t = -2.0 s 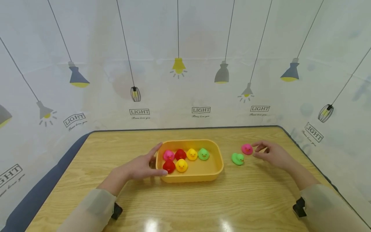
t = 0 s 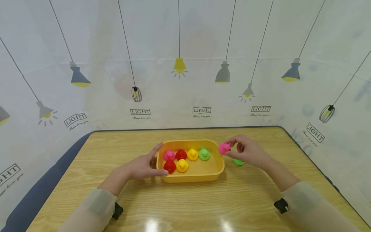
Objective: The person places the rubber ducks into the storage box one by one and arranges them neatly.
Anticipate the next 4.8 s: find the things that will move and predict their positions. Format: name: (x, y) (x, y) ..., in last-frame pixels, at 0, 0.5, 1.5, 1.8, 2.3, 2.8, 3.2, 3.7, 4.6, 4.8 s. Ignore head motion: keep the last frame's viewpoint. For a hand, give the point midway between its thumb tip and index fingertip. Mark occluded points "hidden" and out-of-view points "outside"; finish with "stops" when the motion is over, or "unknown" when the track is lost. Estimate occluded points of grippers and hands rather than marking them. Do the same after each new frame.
pink rubber duck: (224, 149) (207, 154) (194, 158) (194, 163) (195, 167) stops
right hand: (224, 149) (208, 154) (195, 157) (195, 161) stops

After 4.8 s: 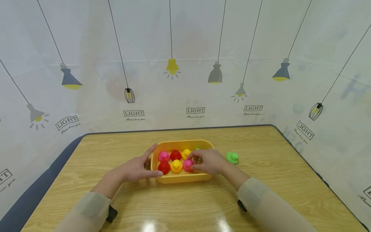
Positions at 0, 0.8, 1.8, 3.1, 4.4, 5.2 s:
green rubber duck: (232, 158) (232, 158) (232, 158) (232, 158) (231, 152) (209, 150)
right hand: (190, 162) (190, 162) (221, 155) (237, 156) (231, 151) (210, 150)

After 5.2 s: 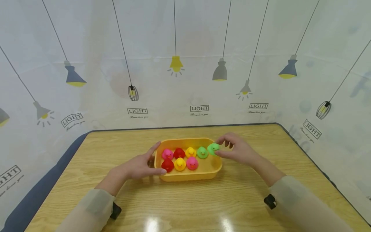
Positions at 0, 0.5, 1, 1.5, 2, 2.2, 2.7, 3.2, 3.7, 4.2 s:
green rubber duck: (213, 149) (205, 151) (203, 152) (206, 157) (205, 160) (206, 161) (204, 163) stops
right hand: (214, 148) (206, 150) (205, 151) (206, 154) (206, 157) (206, 158) (205, 162) stops

